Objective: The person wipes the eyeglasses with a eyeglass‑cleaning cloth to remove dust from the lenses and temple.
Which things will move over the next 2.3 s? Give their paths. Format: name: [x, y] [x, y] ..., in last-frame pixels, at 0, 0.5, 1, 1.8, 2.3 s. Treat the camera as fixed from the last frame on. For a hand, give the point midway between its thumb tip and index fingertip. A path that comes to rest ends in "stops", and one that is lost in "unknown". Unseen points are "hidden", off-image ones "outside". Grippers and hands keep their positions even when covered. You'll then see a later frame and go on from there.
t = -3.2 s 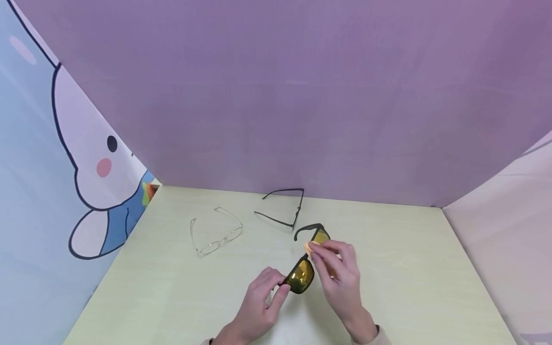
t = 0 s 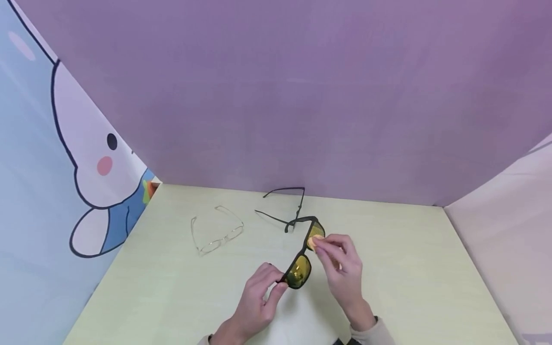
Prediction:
orange cleaning cloth: [313, 242] [321, 227] [319, 235] [308, 250] [305, 256]
right hand: [315, 243] [321, 230] [320, 237] [308, 253] [306, 261]

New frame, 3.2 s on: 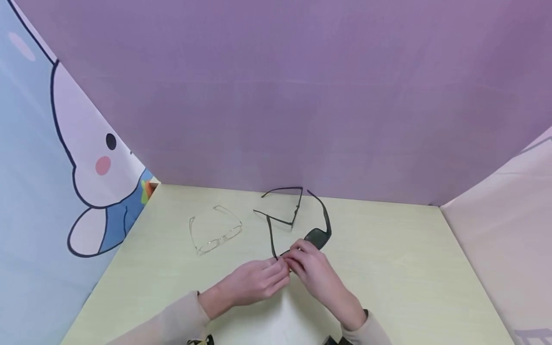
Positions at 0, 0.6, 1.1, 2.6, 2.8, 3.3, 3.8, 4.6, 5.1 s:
black sunglasses with yellow mirrored lenses: [304, 244] [301, 243] [305, 246] [301, 251] stops
right hand: [283, 260] [284, 260] [288, 256] [279, 266] [284, 269] [285, 265] [280, 272] [286, 265] [284, 272]

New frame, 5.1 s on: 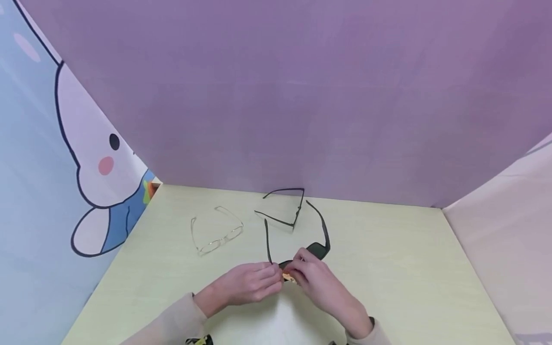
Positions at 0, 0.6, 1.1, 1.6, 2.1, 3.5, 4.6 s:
orange cleaning cloth: [289, 278] [309, 249] [306, 252] [304, 247] [304, 252] [308, 254] [306, 261]
right hand: [286, 273] [309, 250] [303, 249] [302, 248] [300, 251] [306, 252] [303, 258]

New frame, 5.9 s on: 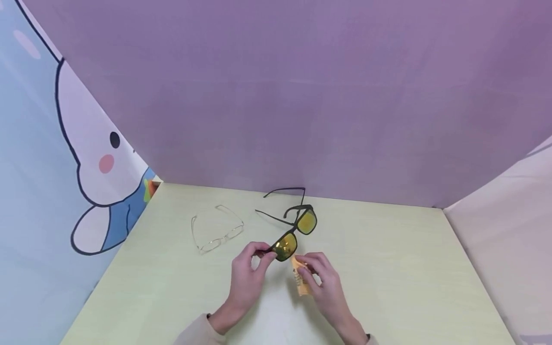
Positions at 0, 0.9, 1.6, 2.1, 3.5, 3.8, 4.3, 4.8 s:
black sunglasses with yellow mirrored lenses: [294, 230] [282, 221] [283, 223] [274, 220] [262, 218] [269, 226] [269, 227] [256, 220]
orange cleaning cloth: [301, 275] [291, 278] [292, 279] [291, 274] [292, 276] [289, 280] [286, 279] [295, 279]
left hand: [273, 252] [275, 250] [281, 257] [271, 250] [257, 249] [266, 261] [267, 260] [250, 251]
right hand: [295, 265] [282, 267] [285, 270] [283, 270] [283, 274] [279, 277] [276, 275] [288, 276]

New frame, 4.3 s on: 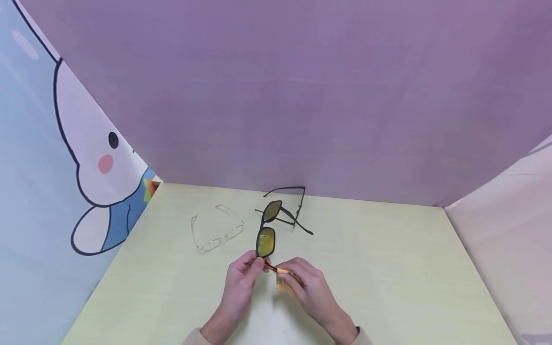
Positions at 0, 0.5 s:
black sunglasses with yellow mirrored lenses: [268, 226] [255, 220]
left hand: [266, 259] [249, 251]
right hand: [275, 275] [287, 275]

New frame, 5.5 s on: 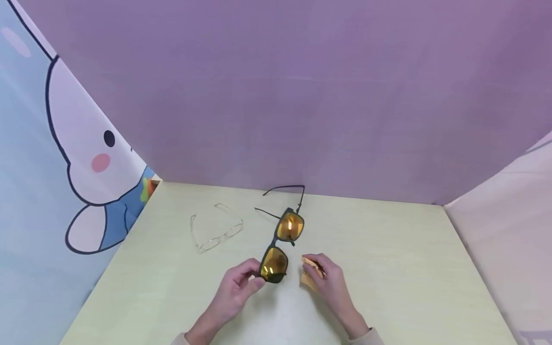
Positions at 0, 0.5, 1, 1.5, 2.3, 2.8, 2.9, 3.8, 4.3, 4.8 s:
black sunglasses with yellow mirrored lenses: [279, 243] [273, 240] [278, 253] [280, 260] [280, 261] [280, 261] [280, 261] [280, 261] [280, 261] hidden
orange cleaning cloth: [310, 272] [318, 275] [322, 276] [321, 277] [320, 278] [322, 278] [321, 279] [324, 277] [328, 266] [321, 265]
black sunglasses with dark lenses: [297, 203] [297, 203] [297, 203] [297, 203] [297, 203] [297, 203] [297, 203] [298, 200] [298, 209] [305, 235]
left hand: [266, 280] [259, 272] [260, 277] [260, 278] [267, 255] [287, 224] [290, 222] [291, 223] [288, 236] [293, 267]
right hand: [301, 264] [309, 264] [314, 265] [313, 267] [312, 268] [314, 267] [314, 268] [316, 266] [323, 255] [313, 258]

